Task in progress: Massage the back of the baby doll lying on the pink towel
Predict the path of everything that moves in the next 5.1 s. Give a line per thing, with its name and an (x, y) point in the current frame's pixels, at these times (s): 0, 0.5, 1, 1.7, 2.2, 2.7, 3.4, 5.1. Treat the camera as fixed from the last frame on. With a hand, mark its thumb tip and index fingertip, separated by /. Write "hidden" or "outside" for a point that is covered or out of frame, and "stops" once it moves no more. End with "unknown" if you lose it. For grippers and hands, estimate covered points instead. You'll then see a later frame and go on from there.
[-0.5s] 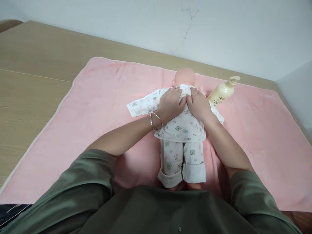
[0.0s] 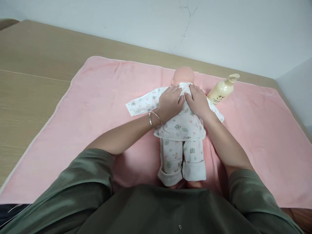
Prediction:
right hand: (186, 94)/(189, 85) (186, 94)/(188, 86) (188, 95)/(187, 90) (188, 96)/(187, 92) (187, 96)/(187, 91) (187, 96)/(188, 88) (187, 98)/(179, 88) (222, 72)/(218, 79)

